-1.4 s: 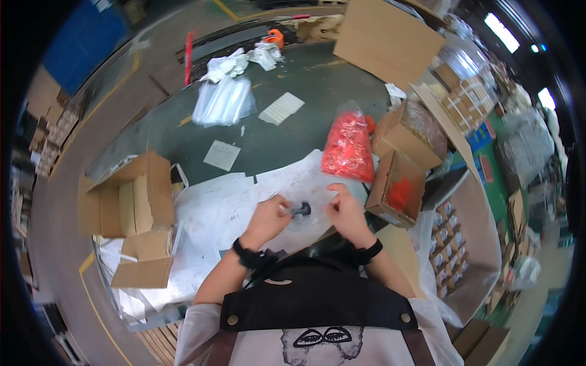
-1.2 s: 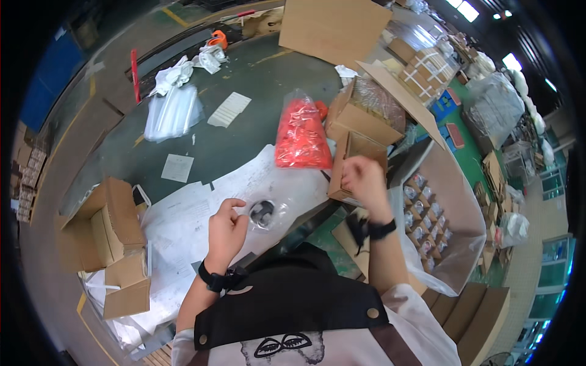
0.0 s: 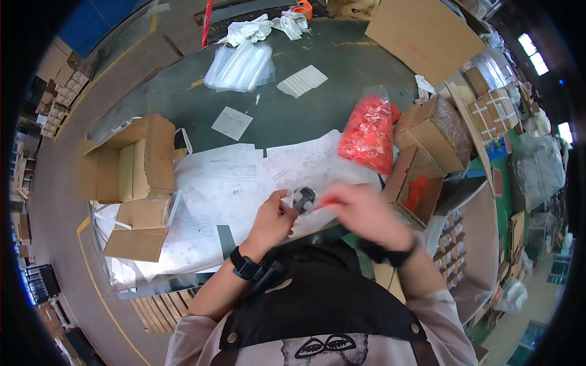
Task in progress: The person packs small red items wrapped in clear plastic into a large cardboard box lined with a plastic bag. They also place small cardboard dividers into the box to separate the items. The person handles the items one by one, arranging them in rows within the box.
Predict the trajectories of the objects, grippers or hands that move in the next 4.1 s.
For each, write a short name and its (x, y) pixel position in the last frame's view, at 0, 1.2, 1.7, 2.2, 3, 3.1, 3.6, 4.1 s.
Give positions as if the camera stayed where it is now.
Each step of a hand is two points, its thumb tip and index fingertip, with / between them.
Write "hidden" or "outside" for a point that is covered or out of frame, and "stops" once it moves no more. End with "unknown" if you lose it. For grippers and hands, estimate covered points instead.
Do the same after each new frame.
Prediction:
round metal part in clear bag: (304, 199) (300, 196) (295, 197) (290, 195) (437, 299) (423, 301) hidden hidden
left hand: (294, 211)/(290, 197) (298, 215)/(297, 204) (299, 226)/(297, 208) (287, 214)/(290, 200) (411, 288)/(424, 286) (399, 291)/(407, 291) (424, 304)/(426, 302) (417, 217)/(421, 207)
right hand: (331, 207)/(330, 200) (310, 203)/(311, 186) (306, 209)/(305, 206) (293, 200)/(295, 195) (440, 303)/(440, 302) (427, 305)/(426, 304) (416, 303)/(416, 303) (499, 188)/(488, 184)

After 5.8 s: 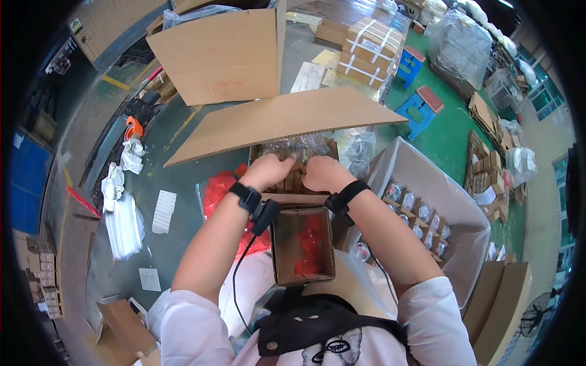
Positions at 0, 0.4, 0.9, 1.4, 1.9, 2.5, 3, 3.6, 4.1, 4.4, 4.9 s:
bunch of brown paper rolls: (295, 178) (296, 171) (294, 175) (288, 163) (416, 235) (392, 236) (413, 232) (404, 229) (392, 226) (400, 233) (420, 230)
left hand: (293, 160)/(279, 160) (293, 165)/(288, 163) (300, 164)/(299, 164) (280, 136)/(300, 140) (398, 220)/(412, 222) (375, 229)/(383, 229) (399, 221)/(405, 224) (401, 240)/(396, 225) (386, 222)/(381, 221) (396, 222)/(395, 227) (412, 224)/(417, 223)
right hand: (310, 177)/(312, 176) (300, 187)/(316, 170) (300, 185)/(312, 171) (289, 156)/(290, 140) (437, 229)/(422, 200) (381, 185)/(384, 173) (391, 276)/(391, 275) (401, 220)/(400, 223) (394, 233)/(388, 219) (405, 214)/(411, 207) (413, 235)/(411, 231)

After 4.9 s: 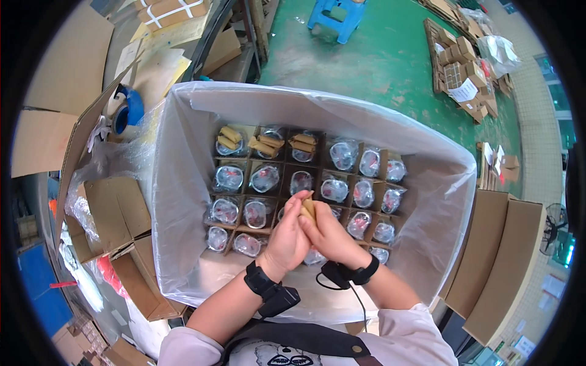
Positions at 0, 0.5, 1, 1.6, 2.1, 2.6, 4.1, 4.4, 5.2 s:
flat cardboard sheet: (82, 133) (82, 133) (82, 133) (82, 133) (82, 133) (66, 161) (94, 171) stops
cardboard box of brown paper rolls: (105, 218) (105, 218) (105, 218) (105, 218) (105, 218) (110, 206) (126, 203) (126, 203) (147, 335)
clear bubble wrap: (79, 210) (79, 210) (79, 210) (79, 210) (79, 210) (79, 210) (155, 224) (145, 240) (167, 332)
left hand: (295, 200)/(307, 193) (287, 224)/(291, 218) (250, 269)/(257, 262) (259, 272)/(265, 264) (91, 261)/(95, 256) (100, 233)/(106, 227) (123, 319)/(115, 306) (116, 316)/(121, 300) (159, 354)/(145, 347)
right hand: (301, 219)/(307, 203) (336, 165)/(335, 164) (309, 160)/(310, 160) (349, 150)/(347, 133) (267, 199)/(256, 191) (52, 156)/(54, 150) (133, 201)/(133, 203) (130, 263)/(135, 254) (147, 338)/(142, 329)

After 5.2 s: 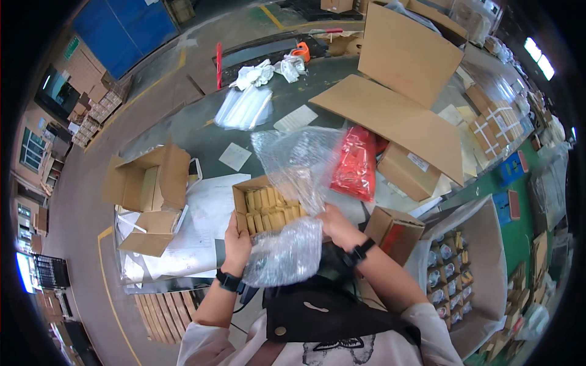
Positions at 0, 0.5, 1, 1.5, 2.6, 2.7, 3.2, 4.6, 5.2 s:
small cardboard box of red pieces: (394, 233) (394, 233) (386, 247) (302, 121) (294, 117) stops
cardboard box of brown paper rolls: (271, 209) (264, 182) (264, 182) (264, 182) (280, 213) (273, 213) stops
clear bubble wrap: (288, 233) (302, 243) (324, 211) (308, 220) (307, 239) stops
bunch of brown paper rolls: hidden hidden hidden hidden (280, 227) (281, 228) (285, 226) (286, 218) (254, 211)
left hand: (242, 229)/(239, 206) (264, 232)/(275, 231) (321, 264)/(331, 246) (285, 237)/(286, 222) (275, 246)/(278, 235) (269, 234)/(268, 231) (277, 225)/(253, 220) (280, 219)/(270, 220) (261, 207)/(259, 209)
right hand: (306, 219)/(301, 207) (337, 295)/(339, 268) (391, 272)/(394, 268) (338, 133)/(334, 141) (299, 212)/(306, 213) (300, 224)/(309, 227) (295, 229)/(305, 221) (286, 225)/(278, 219) (268, 220)/(257, 217)

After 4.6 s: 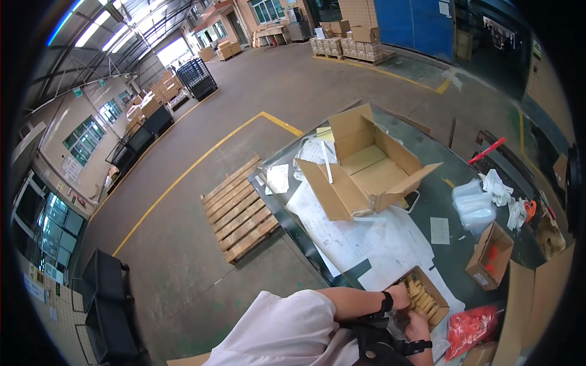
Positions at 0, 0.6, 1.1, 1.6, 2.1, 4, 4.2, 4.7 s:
bunch of brown paper rolls: (411, 307) (414, 285) (421, 290) (454, 282) outside outside outside outside
left hand: (406, 301)/(400, 291) (422, 291)/(414, 284) (422, 288)/(425, 279) (460, 268)/(468, 275) outside outside outside outside
right hand: (405, 310)/(407, 300) (410, 300)/(408, 289) (419, 293)/(426, 281) (450, 287)/(470, 271) outside outside outside outside

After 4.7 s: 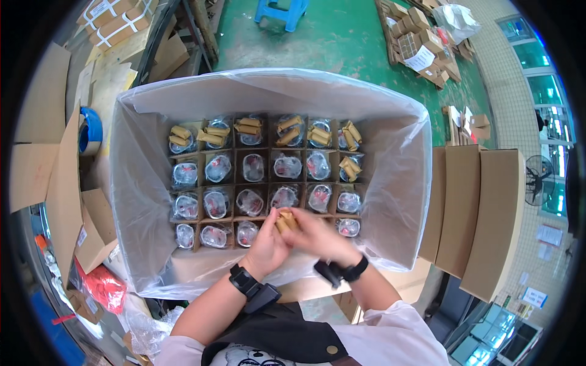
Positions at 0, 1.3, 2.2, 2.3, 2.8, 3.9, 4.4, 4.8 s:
clear bubble wrap: (149, 328) (149, 328) (149, 328) (149, 328) (160, 352) (143, 358) stops
bunch of brown paper rolls: hidden (144, 339) (143, 342) (142, 341) (147, 347) outside (159, 339) (180, 279)
small bunch of brown paper rolls: hidden hidden hidden hidden hidden (109, 358) (195, 279) (315, 170)
left hand: (270, 210)/(289, 209) (135, 341)/(151, 343) (147, 340)/(144, 343) (147, 338)/(145, 341) (142, 342)/(143, 334) outside (150, 349)/(144, 326) (173, 294)/(175, 252)
right hand: (286, 235)/(286, 213) (138, 345)/(138, 335) (148, 331)/(135, 323) (148, 332)/(135, 321) (149, 343)/(141, 331) (106, 360)/(98, 351) (171, 358)/(137, 341) (312, 179)/(312, 166)

